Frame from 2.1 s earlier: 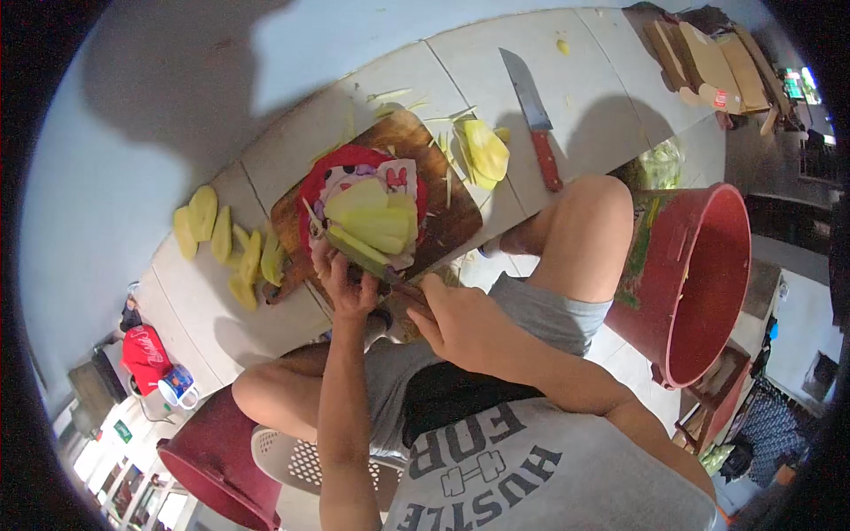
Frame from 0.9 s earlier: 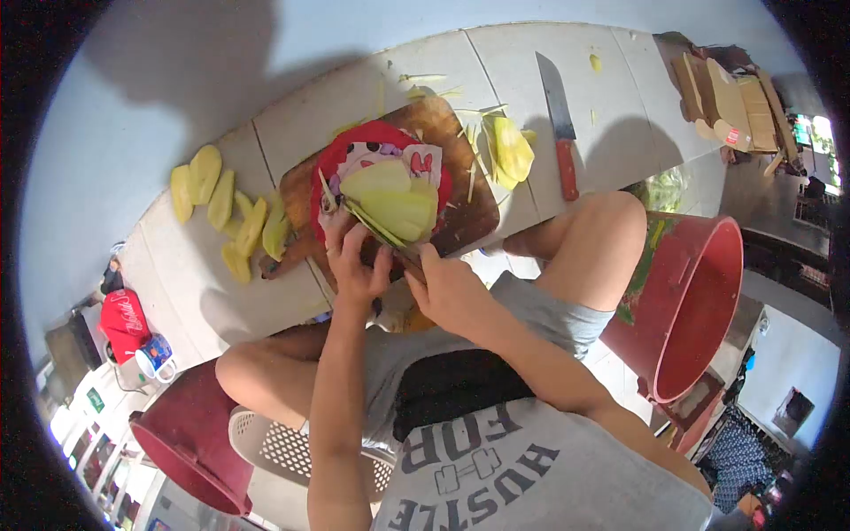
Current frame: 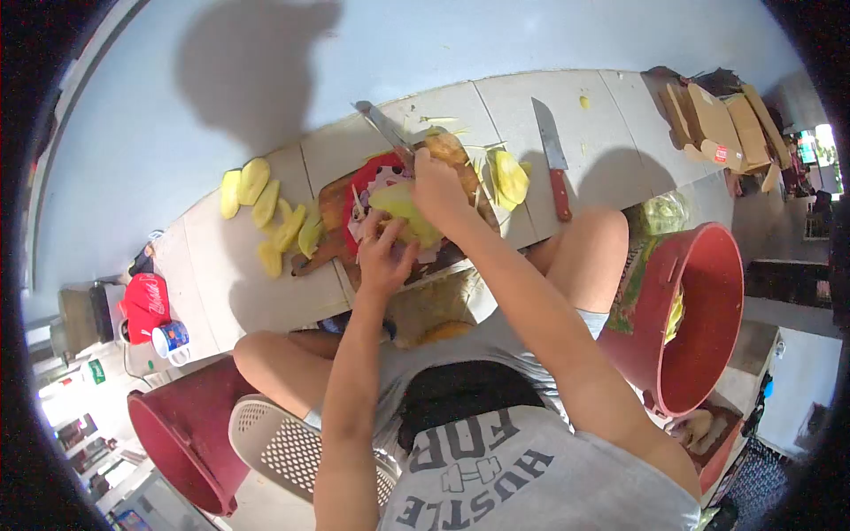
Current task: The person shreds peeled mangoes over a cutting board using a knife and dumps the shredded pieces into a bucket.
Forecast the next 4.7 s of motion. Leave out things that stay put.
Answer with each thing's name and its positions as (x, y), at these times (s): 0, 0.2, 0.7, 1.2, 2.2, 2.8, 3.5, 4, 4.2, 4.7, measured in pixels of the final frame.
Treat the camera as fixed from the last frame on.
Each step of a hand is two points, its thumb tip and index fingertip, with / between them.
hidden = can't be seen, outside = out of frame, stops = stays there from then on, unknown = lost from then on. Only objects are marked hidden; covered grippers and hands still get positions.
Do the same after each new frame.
knife with dark brown handle: (396, 141) (399, 141) (433, 157) (478, 161) (465, 189) (441, 226) (423, 220) stops
bunch of thin mango slices: (404, 212) (406, 214) (419, 219) (432, 220) (411, 225) (408, 227) (407, 225) (404, 216) stops
left hand: (412, 241)/(401, 220) (416, 242)/(408, 218) (427, 244)/(413, 217) (453, 235)/(434, 196) (436, 246)/(437, 222) (408, 256)/(408, 230) (402, 249)/(408, 223) (402, 249)/(411, 230) stops
right hand: (418, 177)/(423, 163) (413, 181)/(422, 160) (448, 209)/(458, 178) (485, 218)/(500, 189) (475, 228)/(491, 214) (453, 242)/(469, 231) (447, 245)/(458, 226) (445, 248)/(460, 235) stops

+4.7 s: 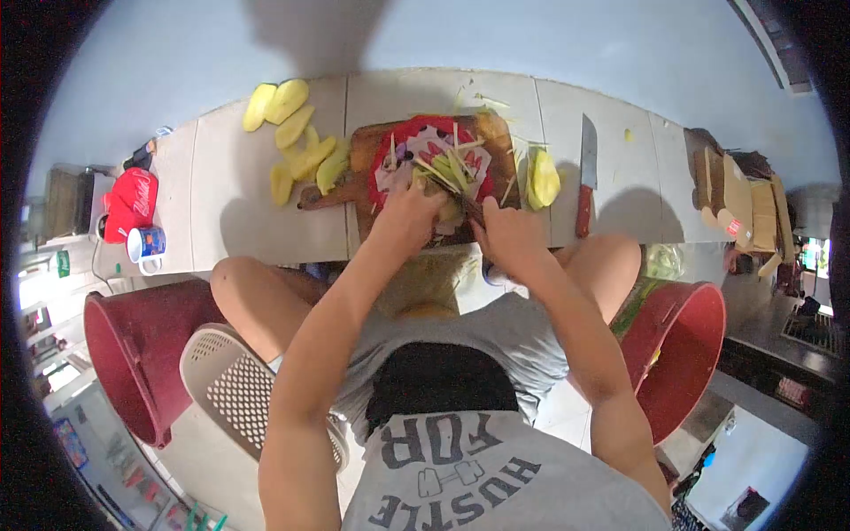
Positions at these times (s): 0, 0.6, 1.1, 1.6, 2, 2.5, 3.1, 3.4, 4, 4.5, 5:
knife with dark brown handle: (456, 192) (454, 202) (456, 204) (452, 207) (448, 210) (447, 212) (445, 206) (445, 209) (442, 216) (441, 221) (442, 223)
left hand: (424, 216)/(438, 196) (422, 210)/(437, 194) (425, 221)/(434, 204) (426, 217)/(436, 199) (426, 222)/(432, 206) (426, 215)/(433, 202) (424, 220)/(429, 203) (423, 220)/(424, 207) stops
right hand: (477, 224)/(493, 217) (476, 225)/(491, 217) (473, 233)/(488, 225) (467, 238)/(486, 229) (463, 237)/(480, 228) (464, 246)/(483, 235) (460, 242)/(477, 228) (462, 241)/(477, 229) (456, 243)/(471, 234) (455, 250)/(472, 245) (456, 254)/(474, 246)

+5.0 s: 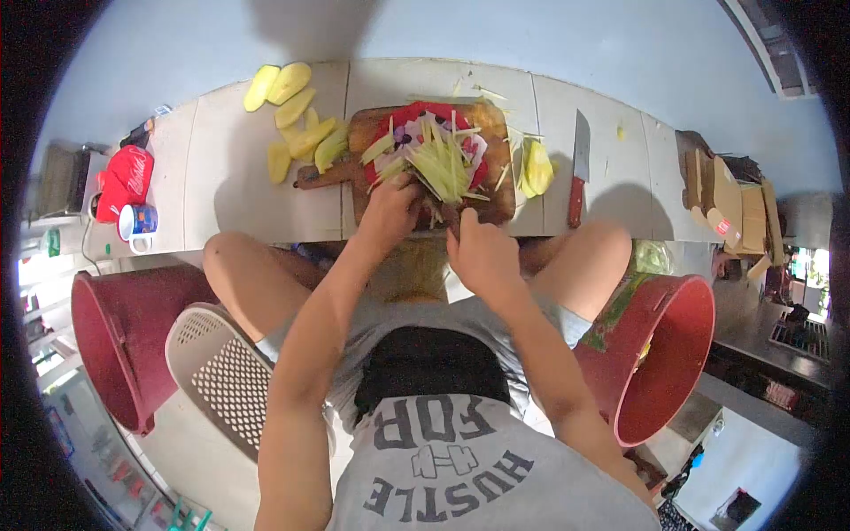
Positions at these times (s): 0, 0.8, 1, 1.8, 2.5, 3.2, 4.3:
knife with dark brown handle: (438, 202) (435, 203) (436, 206) (443, 192) (467, 218) (479, 148) (482, 141)
bunch of thin mango slices: (437, 165) (436, 163) (438, 164) (442, 163) (457, 161) (428, 166) (429, 167)
left hand: (415, 197)/(419, 190) (412, 204)/(419, 191) (414, 201)/(421, 188) (389, 190)/(391, 173) (410, 196)/(437, 170) (394, 188)/(371, 174) (374, 176)/(363, 166)
right hand: (451, 232)/(470, 226) (445, 225)/(463, 219) (445, 227)/(464, 224) (471, 235)/(476, 210) (487, 252)/(485, 232) (485, 203)/(496, 174) (478, 187)/(496, 155)

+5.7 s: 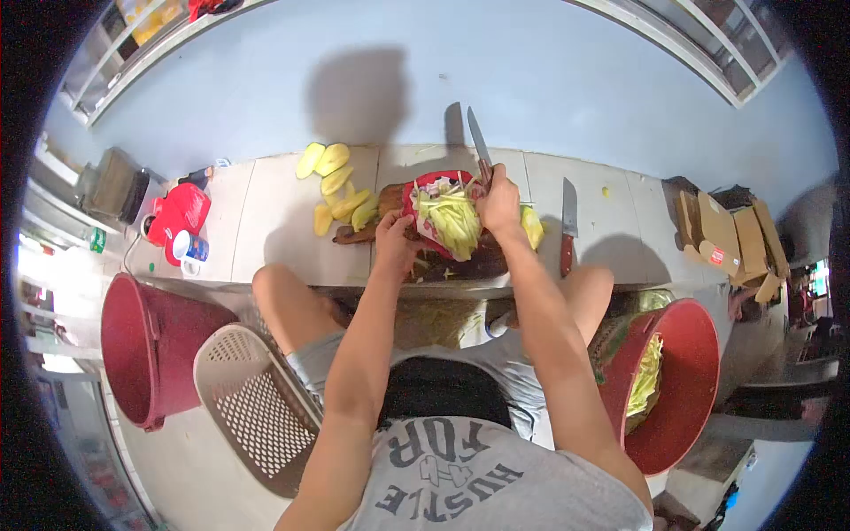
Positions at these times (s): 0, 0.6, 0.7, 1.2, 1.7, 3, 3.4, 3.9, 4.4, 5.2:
knife with dark brown handle: (482, 153) (745, 321) (739, 351) (719, 364) (705, 295) (453, 243) (463, 246) (461, 252) (452, 237) (453, 232)
red cartoon-print cloth mat: (444, 212) (689, 327) (674, 360) (667, 318) (462, 170) (442, 224) stops
bunch of thin mango slices: (449, 219) (703, 340) (691, 371) (666, 374) hidden hidden hidden hidden hidden hidden
peeled mango piece: (332, 159) (332, 159) (332, 159) (332, 159) (332, 159) (343, 158) (393, 184) (436, 229) stops
left hand: (409, 214)/(409, 212) (691, 323)/(691, 317) (683, 350)/(684, 345) (665, 280)/(672, 278) (453, 148)/(459, 144) (343, 159)/(333, 148) (376, 188)/(385, 173) (426, 237)/(431, 225) stops
right hand: (482, 190)/(493, 178) (720, 336)/(732, 340) (715, 363)/(724, 369) (697, 368)/(710, 369) (690, 306)/(697, 308) (456, 268)/(469, 264) (464, 270)/(475, 257) (462, 271)/(471, 270) (458, 266)/(472, 269) (462, 256)/(476, 259)

